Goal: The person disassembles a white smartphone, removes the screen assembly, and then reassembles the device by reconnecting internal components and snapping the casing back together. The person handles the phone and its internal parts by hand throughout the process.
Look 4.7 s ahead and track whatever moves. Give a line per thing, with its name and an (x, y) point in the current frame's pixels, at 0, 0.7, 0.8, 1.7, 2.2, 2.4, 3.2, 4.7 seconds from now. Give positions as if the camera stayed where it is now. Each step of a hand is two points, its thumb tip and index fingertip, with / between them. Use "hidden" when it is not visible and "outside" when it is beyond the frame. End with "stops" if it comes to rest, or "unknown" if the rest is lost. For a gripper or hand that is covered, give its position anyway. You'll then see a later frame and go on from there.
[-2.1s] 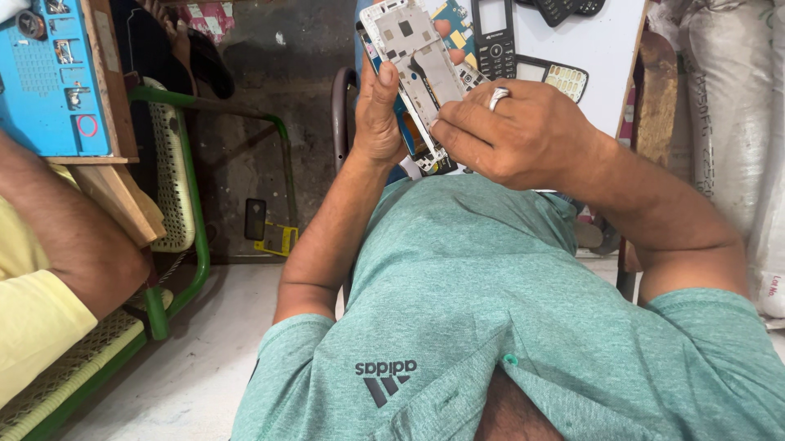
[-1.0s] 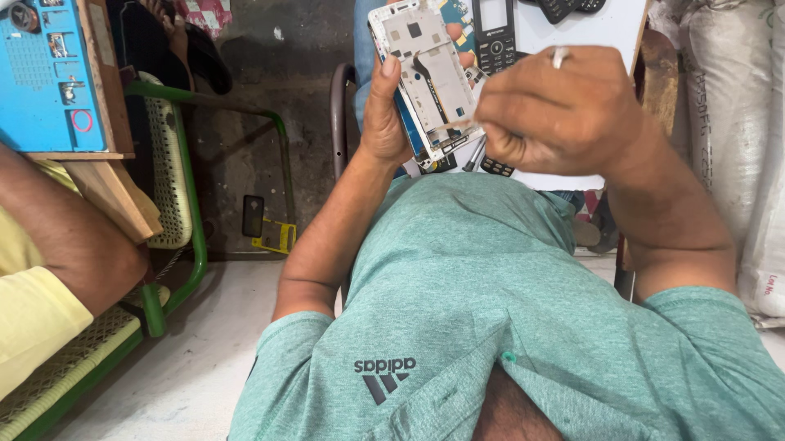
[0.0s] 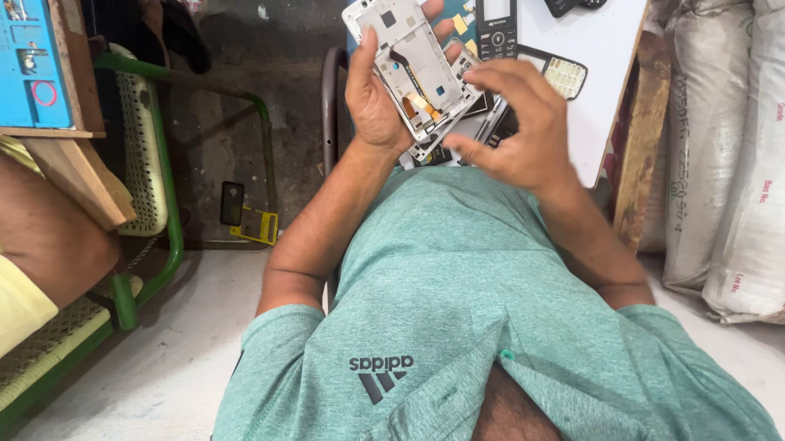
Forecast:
white smartphone screen assembly: (411, 64) (409, 60) (410, 58) (435, 72) (403, 79) (400, 77) (402, 72) (450, 110)
left hand: (364, 35)/(419, 6) (404, 43)/outside (408, 45)/outside (409, 77)/(399, 2) (318, 72)/(419, 2) (315, 69)/outside (333, 62)/(410, 3) (455, 111)/(474, 80)
right hand: (438, 144)/(467, 74) (426, 148)/(462, 70) (433, 154)/(465, 72) (462, 120)/(470, 110) (434, 159)/(455, 121) (435, 159)/(455, 119) (438, 139)/(447, 120) (481, 80)/(494, 41)

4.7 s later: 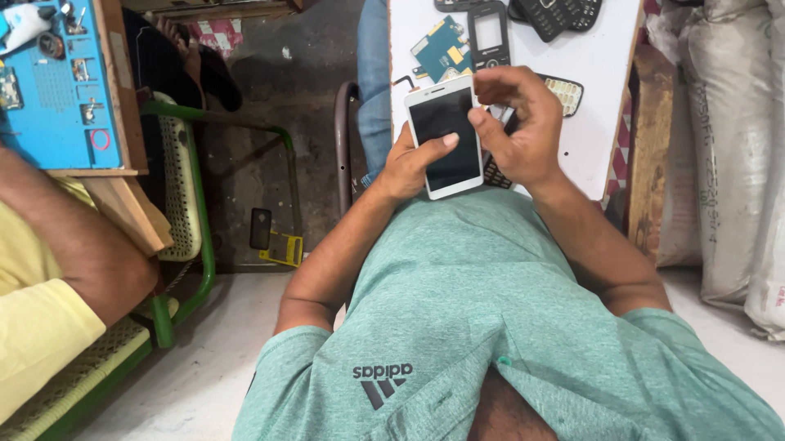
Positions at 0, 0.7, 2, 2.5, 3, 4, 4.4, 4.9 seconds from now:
white smartphone screen assembly: (446, 137) (439, 122) (447, 111) (443, 108) (450, 96) (446, 114) (434, 104) (431, 110)
left hand: (452, 138)/(469, 110) (407, 107)/(462, 101) (423, 110)/(432, 107) (419, 107)/(428, 93) (433, 138)/(430, 90) (417, 122)/(462, 96) (434, 136)/(441, 72) (436, 139)/(429, 71)
right hand: (471, 110)/(481, 75) (452, 118)/(486, 64) (473, 133)/(464, 110) (468, 134)/(466, 100) (474, 131)/(474, 97) (476, 143)/(484, 82) (449, 182)/(471, 91) (462, 179)/(469, 106)

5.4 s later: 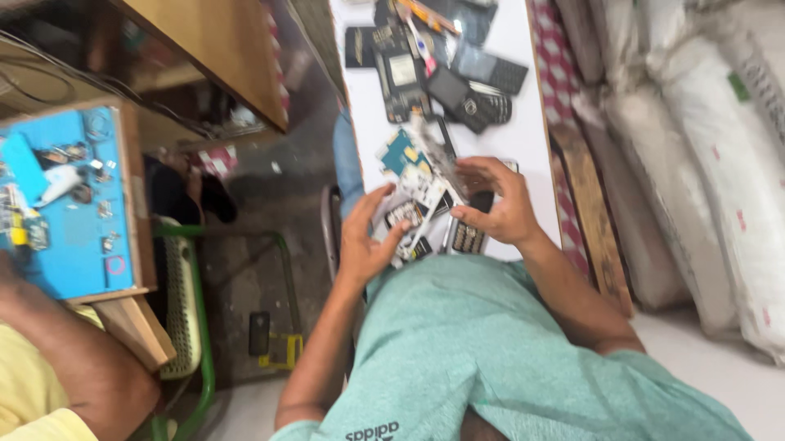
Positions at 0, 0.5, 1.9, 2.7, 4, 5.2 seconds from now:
white smartphone screen assembly: (439, 159) (442, 157) (440, 154) (466, 156) (469, 181) (399, 205)
white plastic phone midframe: (417, 208) (417, 208) (417, 208) (417, 196) (390, 196) (405, 183)
left hand: (409, 224)/(388, 185) (420, 237)/(399, 194) (430, 226)/(413, 185) (428, 224)/(408, 187) (359, 183)/(386, 166) (381, 208)/(386, 163)
right hand: (450, 213)/(458, 163) (455, 193)/(469, 161) (454, 188)/(471, 161) (510, 178)/(505, 159) (472, 220)/(478, 163) (425, 223)/(414, 212)

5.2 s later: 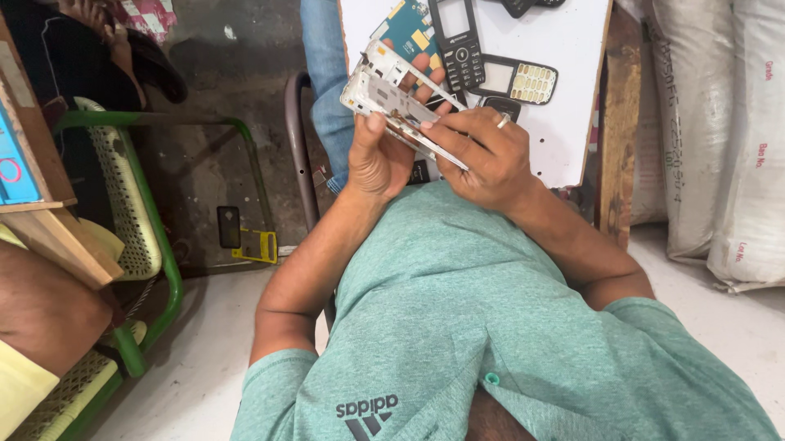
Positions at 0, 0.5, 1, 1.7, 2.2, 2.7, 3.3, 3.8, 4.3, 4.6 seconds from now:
white smartphone screen assembly: (402, 113) (374, 115) (379, 115) (380, 114) (380, 113) (380, 114) (378, 109) (398, 127) (408, 131) (412, 132)
white plastic phone midframe: (415, 81) (414, 85) (421, 96) (421, 98) (423, 99) (422, 98) (403, 77) (435, 102) (411, 57) (399, 62)
left hand: (379, 116)/(386, 45) (320, 98)/(400, 55) (324, 96)/(410, 66) (322, 89)/(404, 68) (324, 87)/(407, 63) (323, 87)/(406, 70) (330, 98)/(392, 51) (345, 98)/(416, 71) (360, 106)/(423, 79) (365, 109)/(423, 83)
right hand: (434, 139)/(424, 125) (405, 177)/(403, 164) (386, 207)/(374, 159) (383, 194)/(384, 180) (383, 193)/(384, 184) (388, 183)/(381, 181) (405, 174)/(416, 169) (427, 75)/(421, 25) (420, 81)/(425, 76) (425, 77)/(428, 76)

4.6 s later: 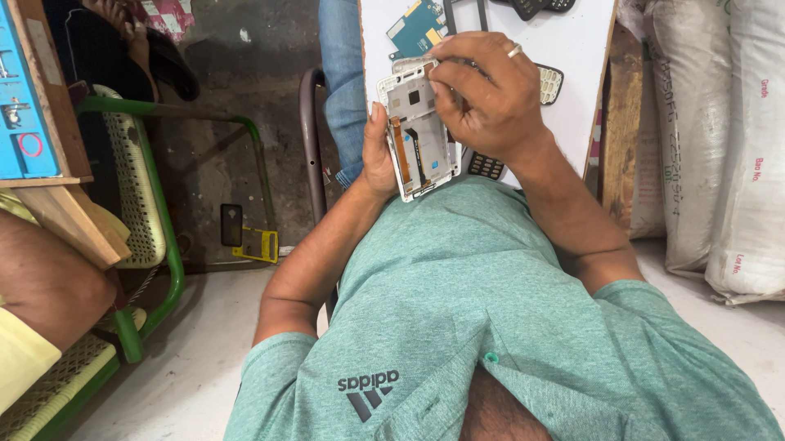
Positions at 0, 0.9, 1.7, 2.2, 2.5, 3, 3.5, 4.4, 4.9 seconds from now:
white smartphone screen assembly: (421, 130) (412, 129) (430, 95) (444, 89) (440, 89) (428, 98) (427, 105) stops
white plastic phone midframe: (411, 64) (442, 84) (398, 102) (389, 93) (397, 97) (398, 112) (411, 111) stops
left hand: (377, 107)/(433, 85) (361, 99)/(422, 72) (374, 107)/(368, 39) (375, 108)/(392, 53) (378, 119)/(414, 61) (386, 121)/(415, 72) (407, 128)/(414, 65) (415, 129)/(410, 61) (403, 131)/(396, 66)
right hand: (437, 76)/(440, 75) (433, 101)/(448, 66) (456, 130)/(454, 110) (475, 119)/(473, 73) (468, 121)/(468, 73) (458, 126)/(454, 81) (437, 143)/(446, 71) (426, 161)/(450, 77) (425, 165)/(449, 79)

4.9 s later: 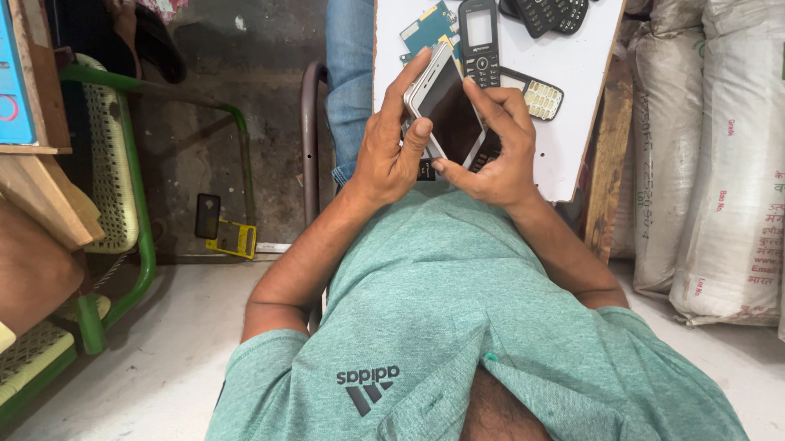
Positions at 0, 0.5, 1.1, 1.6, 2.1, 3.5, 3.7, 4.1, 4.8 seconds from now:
white smartphone screen assembly: (446, 108) (452, 106) (450, 107) (430, 115) (426, 116) (440, 117) (438, 117) (435, 114) (469, 118)
white plastic phone midframe: (433, 105) (439, 103) (439, 102) (424, 116) (421, 116) (440, 110) (438, 109) (435, 106) (469, 113)
left hand: (424, 128)/(422, 63) (434, 131)/(427, 64) (426, 112)/(415, 55) (401, 105)/(396, 60) (389, 106)/(392, 75) (394, 116)/(396, 103) (409, 119)/(403, 99) (405, 115)/(396, 98) (438, 136)/(436, 95)
right hand: (435, 166)/(469, 82) (437, 163)/(471, 81) (432, 150)/(464, 76) (423, 154)/(450, 84) (429, 145)/(454, 85) (489, 121)/(502, 108) (487, 118)/(501, 105) stops

